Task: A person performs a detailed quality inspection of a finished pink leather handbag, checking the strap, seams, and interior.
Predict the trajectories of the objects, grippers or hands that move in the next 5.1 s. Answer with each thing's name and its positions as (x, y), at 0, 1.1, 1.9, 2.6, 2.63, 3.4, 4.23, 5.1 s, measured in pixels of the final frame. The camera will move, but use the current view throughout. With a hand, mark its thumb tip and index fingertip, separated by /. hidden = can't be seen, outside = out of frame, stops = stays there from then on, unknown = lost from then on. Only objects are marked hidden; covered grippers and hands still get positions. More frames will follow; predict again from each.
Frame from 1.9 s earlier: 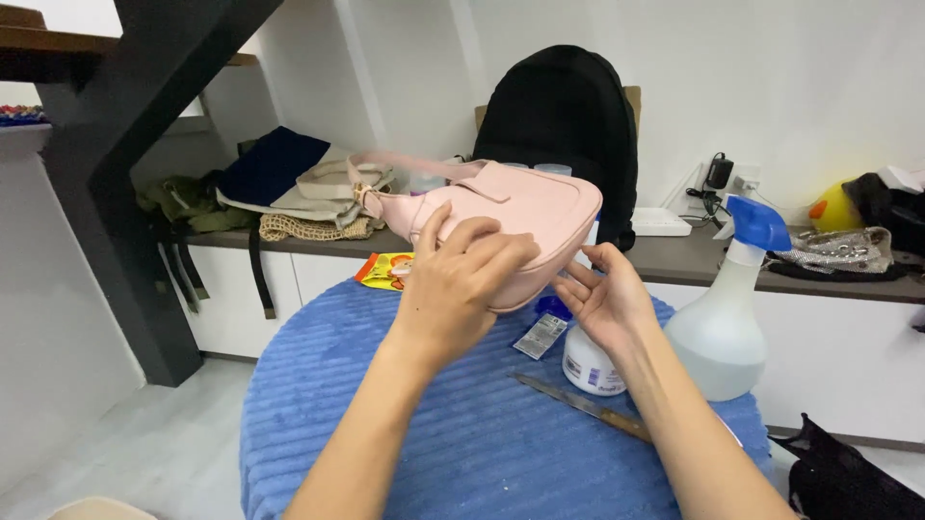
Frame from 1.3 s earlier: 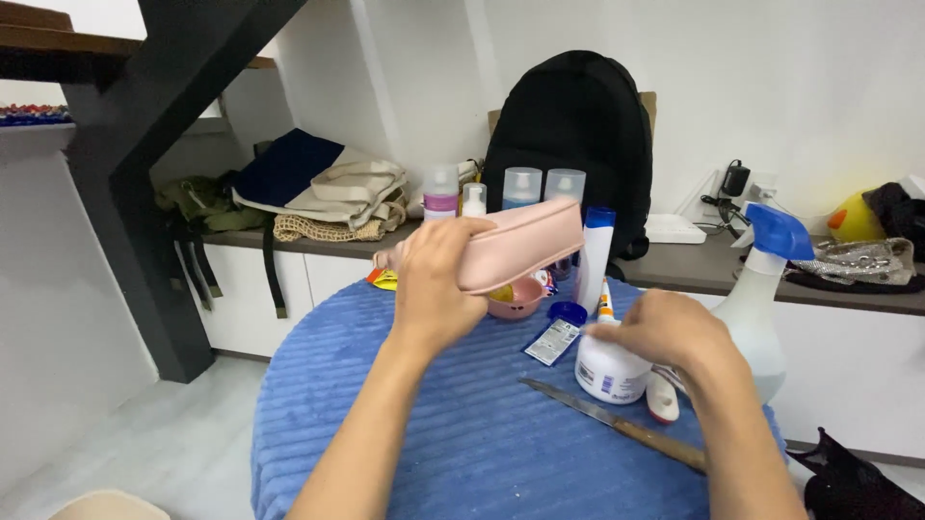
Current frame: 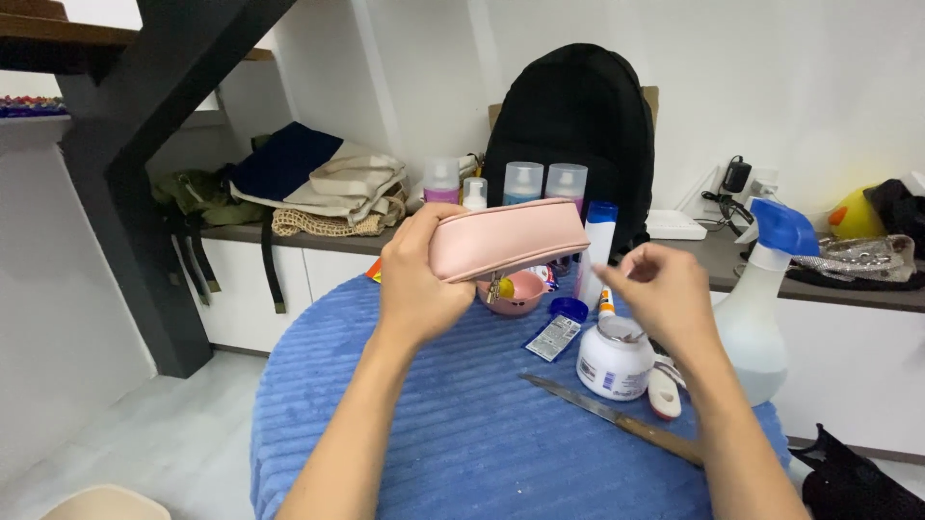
pink leather handbag: (500, 243) (517, 264) (515, 260) (509, 265) (510, 266) (495, 244) (500, 260) (511, 293)
left hand: (464, 275)/(469, 218) (498, 295)/(512, 238) (491, 287)/(500, 239) (485, 292)/(498, 243) (487, 293)/(500, 244) (466, 276)/(465, 225) (481, 289)/(486, 239) (477, 313)/(515, 257)
right hand: (594, 275)/(613, 281) (612, 230)/(601, 223) (520, 287)/(552, 217) (539, 277)/(565, 227) (533, 282)/(560, 225) (513, 298)/(534, 237) (533, 284)/(555, 232) (551, 282)/(543, 265)

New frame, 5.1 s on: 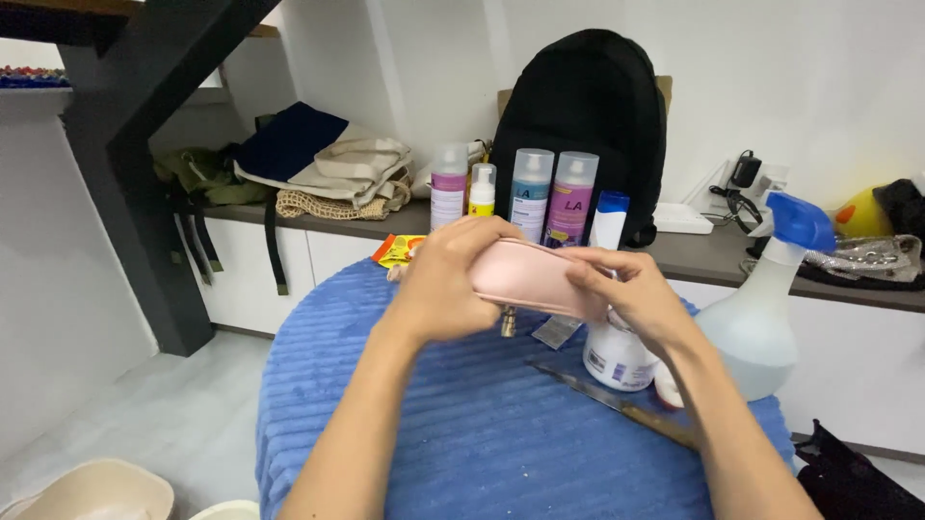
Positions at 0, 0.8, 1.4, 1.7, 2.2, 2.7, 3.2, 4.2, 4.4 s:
pink leather handbag: (520, 279) (506, 302) (503, 307) stops
left hand: (486, 298)/(526, 242) (467, 313)/(515, 267) (469, 312)/(512, 268) (465, 312)/(507, 269) (463, 315)/(506, 270) stops
right hand: (561, 269)/(552, 252) (535, 361)/(527, 328) (537, 361)/(530, 330) (538, 349)/(539, 335) (535, 341)/(530, 309) (540, 297)/(533, 296) (532, 339)/(522, 316) (542, 335)/(530, 317) (537, 375)/(533, 344)

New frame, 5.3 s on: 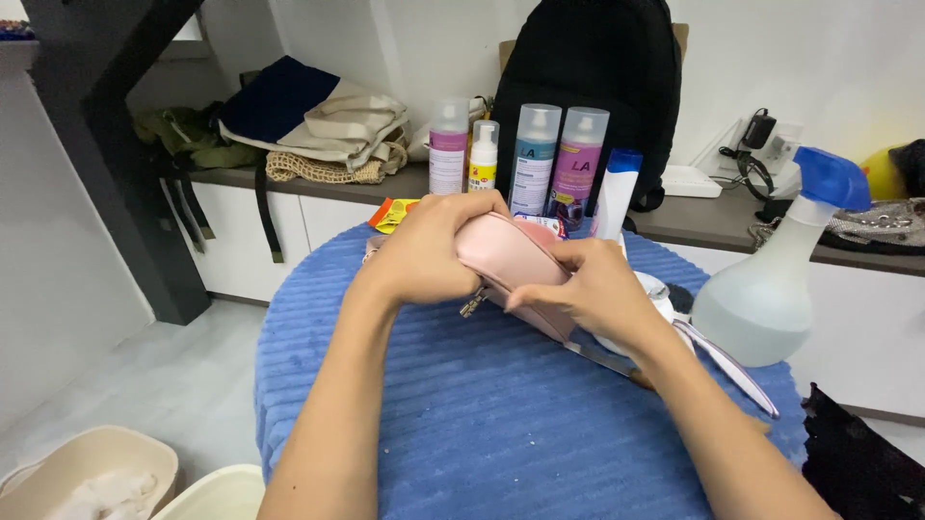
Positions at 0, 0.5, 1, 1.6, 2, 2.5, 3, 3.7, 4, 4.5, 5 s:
pink leather handbag: (509, 270) (513, 272) (494, 248) (505, 258) (508, 262) (510, 262) (510, 264) (513, 265) (511, 265) (505, 263) (498, 257)
left hand: (465, 279)/(514, 231) (469, 282)/(516, 235) (466, 254)/(487, 206) (474, 268)/(501, 221) (468, 271)/(504, 221) (466, 275)/(504, 225) (461, 274)/(504, 227) (466, 278)/(507, 230) (472, 277)/(510, 228) (474, 277)/(508, 229) (474, 272)/(504, 222)
right hand: (511, 303)/(527, 279) (530, 322)/(546, 294) (511, 280)/(555, 238) (534, 315)/(565, 272) (608, 248)/(629, 259) (599, 320)/(631, 301) (608, 284)/(649, 271) (594, 224)/(577, 232) (566, 241)/(560, 221) (503, 294)/(521, 223) (479, 312)/(502, 231)

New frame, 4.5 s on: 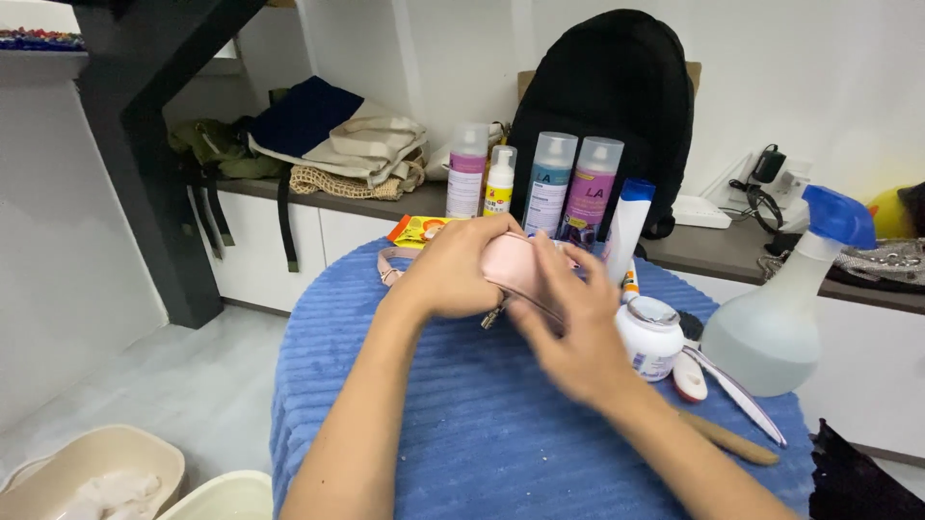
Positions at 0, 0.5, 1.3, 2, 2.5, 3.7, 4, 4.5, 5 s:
left hand: (491, 292)/(524, 249) (491, 287)/(520, 242) (491, 293)/(523, 243) (483, 285)/(518, 240) (478, 275)/(501, 231) (501, 298)/(526, 254) (488, 296)/(522, 256) (487, 299)/(525, 259) (494, 304)/(526, 260)
right hand: (517, 309)/(537, 244) (494, 325)/(519, 250) (525, 293)/(541, 240) (498, 334)/(519, 256) (473, 348)/(499, 266) (506, 306)/(518, 240) (529, 316)/(538, 269) (519, 291)/(530, 266) (539, 265)/(530, 249)

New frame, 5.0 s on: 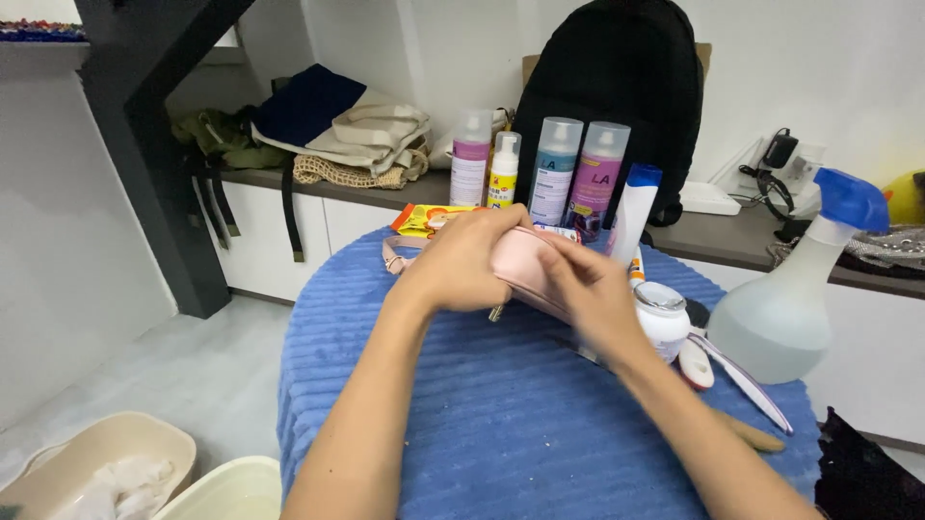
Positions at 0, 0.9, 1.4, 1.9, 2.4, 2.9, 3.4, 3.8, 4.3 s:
pink leather handbag: (529, 270) (512, 256) (500, 236) (490, 242) (484, 238) (484, 242) (480, 252) (493, 264) (481, 258)
left hand: (495, 292)/(528, 247) (480, 268)/(500, 218) (468, 234)/(486, 174) (480, 235)/(504, 172) (492, 230)/(478, 163) (488, 182)/(482, 171) (449, 172)/(476, 190) (422, 167)/(474, 188) (416, 151)/(462, 186)
right hand: (541, 252)/(532, 235) (487, 334)/(501, 256) (576, 259)/(601, 202) (605, 303)/(639, 300) (611, 306)/(651, 298) (614, 301)/(656, 308) (600, 255)/(608, 251) (575, 251)/(566, 245) (474, 331)/(493, 234)

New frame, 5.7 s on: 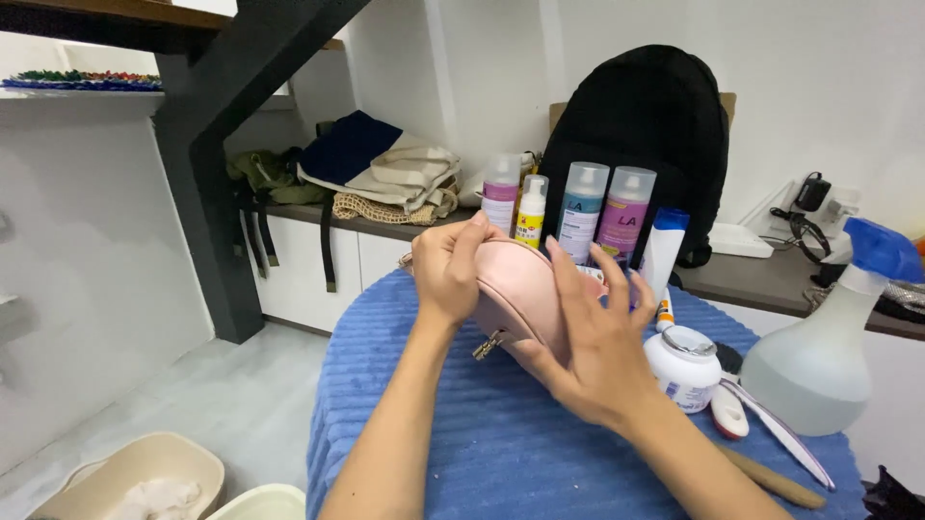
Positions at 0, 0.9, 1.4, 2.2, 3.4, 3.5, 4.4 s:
pink leather handbag: (516, 302) (509, 306) (526, 315) (538, 321) (546, 314) stops
left hand: (479, 217)/(507, 248) (489, 219)/(515, 245) (496, 234)/(536, 259) (513, 235)/(545, 263) (533, 228)/(530, 270) (523, 226)/(529, 257) (536, 279)/(552, 266)
right hand: (519, 341)/(553, 251) (503, 358)/(526, 264) (515, 363)/(531, 256) (551, 329)/(574, 241) (533, 330)/(568, 251) (541, 338)/(572, 270) (612, 273)/(615, 258)

